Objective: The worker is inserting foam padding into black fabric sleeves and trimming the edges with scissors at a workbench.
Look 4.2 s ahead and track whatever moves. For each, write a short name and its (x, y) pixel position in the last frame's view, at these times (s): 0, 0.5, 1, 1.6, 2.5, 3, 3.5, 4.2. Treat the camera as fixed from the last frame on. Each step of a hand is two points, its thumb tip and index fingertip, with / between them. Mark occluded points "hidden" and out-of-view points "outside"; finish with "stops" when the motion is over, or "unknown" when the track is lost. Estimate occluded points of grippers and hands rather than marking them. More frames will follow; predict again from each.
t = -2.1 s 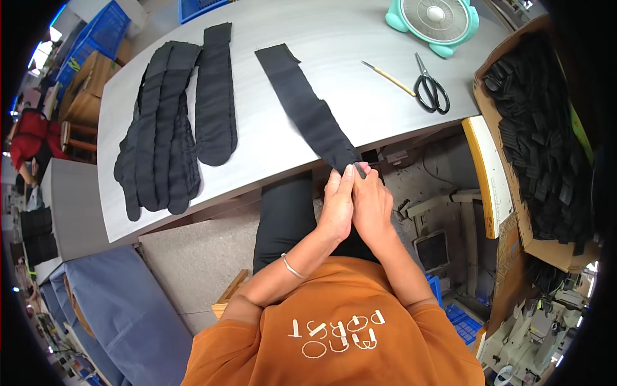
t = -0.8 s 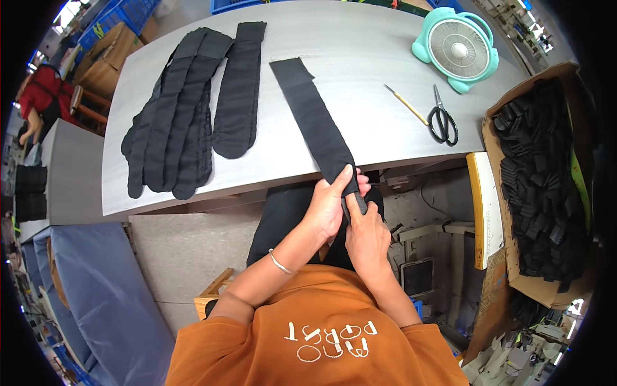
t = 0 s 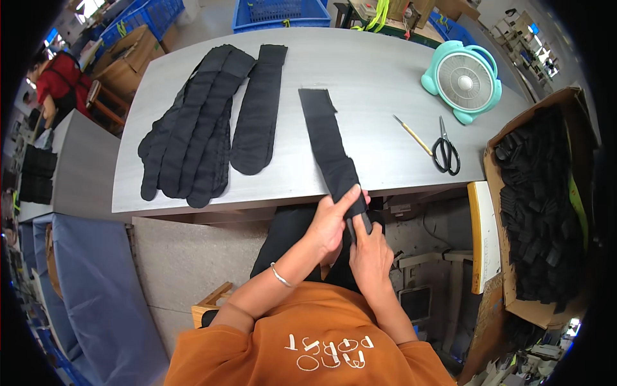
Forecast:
black fabric sleeve: (328, 150) (327, 149) (332, 154) (335, 155) (326, 159) (323, 170) (336, 164) (342, 151)
gray foam padding strip: (363, 225) (360, 217) (363, 222) (370, 242) (381, 273) (373, 265) (382, 276) hidden
left hand: (356, 187)/(362, 190) (355, 177)/(362, 189) (358, 186)/(365, 195) (365, 201)/(372, 212) (337, 170)/(347, 181) (335, 173)/(342, 179) (355, 184)/(360, 193) (367, 202)/(365, 206)
right hand: (360, 243)/(359, 212) (351, 225)/(352, 216) (354, 235)/(357, 214) (354, 231)/(356, 214) (348, 231)/(345, 205) (340, 229)/(340, 223) (353, 237)/(351, 216) (344, 225)/(353, 205)

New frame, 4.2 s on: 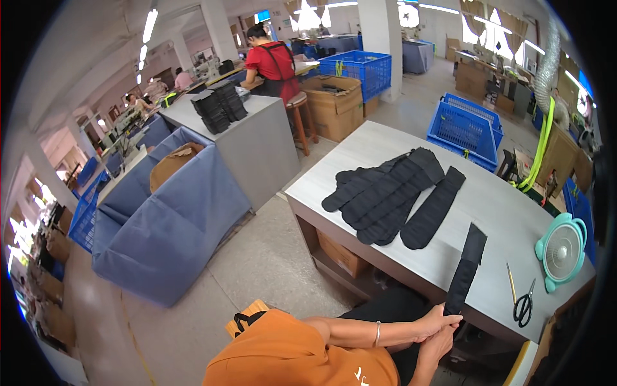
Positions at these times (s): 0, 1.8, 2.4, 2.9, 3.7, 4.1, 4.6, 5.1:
black fabric sleeve: (467, 270) (465, 262) (462, 269) (468, 254) (472, 283) stops
gray foam padding strip: hidden (451, 315) (445, 315) (455, 301) (435, 334) (427, 330) (425, 325) (432, 330)
left hand: (461, 312)/(457, 315) (470, 279)/(468, 289) (469, 281)/(469, 292) (471, 270)/(472, 280) (467, 308)/(462, 318) (456, 290)/(460, 308) (442, 294)/(444, 298) (446, 303)/(442, 306)
right hand: (433, 324)/(448, 314) (437, 327)/(450, 309) (439, 323)/(452, 307) (433, 316)/(456, 297) (488, 252)/(483, 260) (491, 254)/(486, 262) stops

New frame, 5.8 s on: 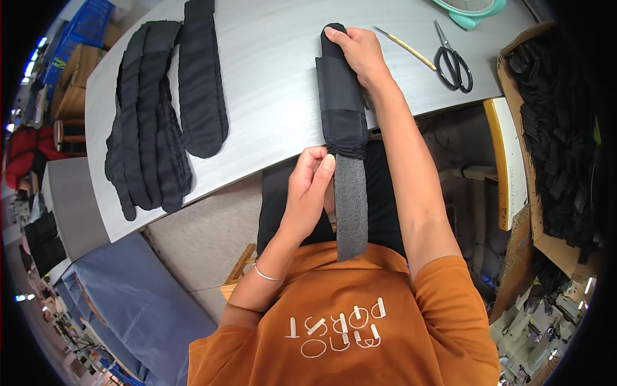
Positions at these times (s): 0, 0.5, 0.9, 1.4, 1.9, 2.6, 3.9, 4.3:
black fabric sleeve: (340, 95) (338, 96) (341, 107) (313, 94) (299, 106) (307, 108) (300, 94) (338, 91)
gray foam padding strip: (351, 193) (354, 197) (360, 207) (349, 194) (350, 197) (342, 191) (347, 191) (357, 200)
left hand: (329, 156)/(334, 158) (357, 125)/(364, 132) (354, 155)/(369, 161) (339, 127)/(354, 123) (315, 111)/(326, 110) (334, 130)/(344, 129) (332, 122)/(344, 127) (357, 127)/(370, 136)
right hand: (326, 32)/(334, 48) (321, 32)/(334, 50) (319, 35)/(335, 55) (352, 52)/(349, 65) (337, 195)/(338, 195) (334, 207)/(344, 175) (354, 191)/(366, 161) (320, 23)/(328, 41)

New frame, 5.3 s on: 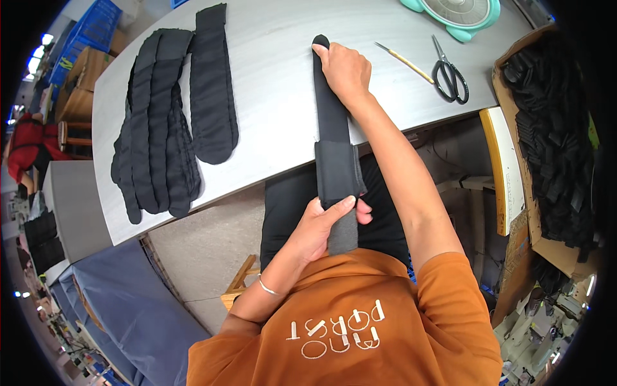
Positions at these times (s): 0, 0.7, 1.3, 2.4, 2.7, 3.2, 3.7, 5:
black fabric sleeve: (333, 127) (334, 124) (331, 120) (328, 124) (321, 119) (319, 125) (322, 125) (301, 111)
gray foam padding strip: (343, 234) (345, 226) (347, 222) (343, 220) hidden hidden hidden hidden
left hand: (349, 196)/(359, 196) (340, 160)/(362, 163) (349, 183)/(360, 187) (350, 164)/(363, 166) (343, 246)/(354, 235) (317, 231)/(301, 231) (329, 213)/(328, 201) (340, 195)/(331, 194)
right hand: (312, 48)/(333, 65) (311, 48)/(332, 64) (308, 37)/(325, 51) (300, 35)/(319, 43) (309, 22)/(321, 28) (312, 23)/(324, 29) (313, 26)/(326, 33) (349, 178)/(336, 181)

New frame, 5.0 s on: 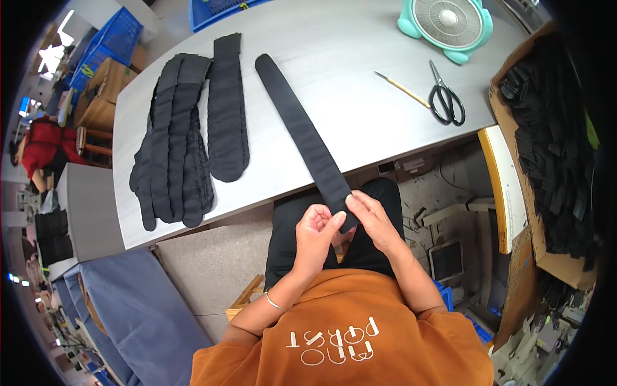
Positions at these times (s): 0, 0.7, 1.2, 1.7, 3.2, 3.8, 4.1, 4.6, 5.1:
black fabric sleeve: (307, 137) (330, 162) (330, 153) (341, 191) (329, 202) (325, 220) (328, 224) (332, 230) (332, 231)
wooden-handled awl: (403, 89) (403, 89) (403, 89) (403, 89) (344, 187) (387, 220) (391, 225) (350, 216) (352, 224)
left hand: (341, 215)/(333, 214) (326, 110)/(313, 86) (297, 93)/(291, 93) (333, 180)/(329, 168) (317, 188)/(322, 174) (330, 210)/(335, 193) (340, 217)/(345, 206) (335, 218)/(340, 204) unknown
right hand: (349, 199)/(339, 202) (361, 235)/(362, 252) (365, 223)/(370, 211) (341, 150)/(340, 147) (351, 193)/(346, 176) (366, 214)/(352, 199) (361, 234)/(369, 222) (352, 222)/(350, 209) (361, 229)/(349, 207)

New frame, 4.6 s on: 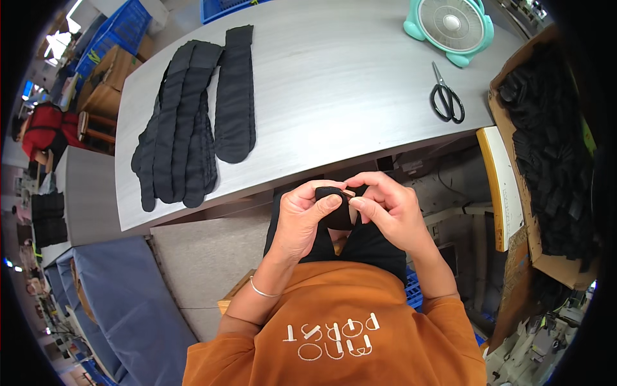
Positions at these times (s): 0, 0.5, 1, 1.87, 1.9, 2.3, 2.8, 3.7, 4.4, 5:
black fabric sleeve: (335, 209) (334, 212) (333, 214) (335, 205) (334, 205) (354, 195) (338, 201) (325, 155) (331, 152) (331, 174)
wooden-handled awl: (353, 194) (355, 202) (355, 208) (390, 202) (388, 202) (380, 199) (373, 202) (358, 191) (369, 217) (352, 203)
right hand: (354, 201)/(352, 189) (363, 209)/(352, 186) (360, 214)/(349, 189) (358, 199)/(359, 175) (358, 198)/(361, 174) (359, 193)/(351, 186) (346, 193)/(347, 187) (340, 200)/(355, 211) (355, 220)/(356, 234) (328, 210)/(330, 217)

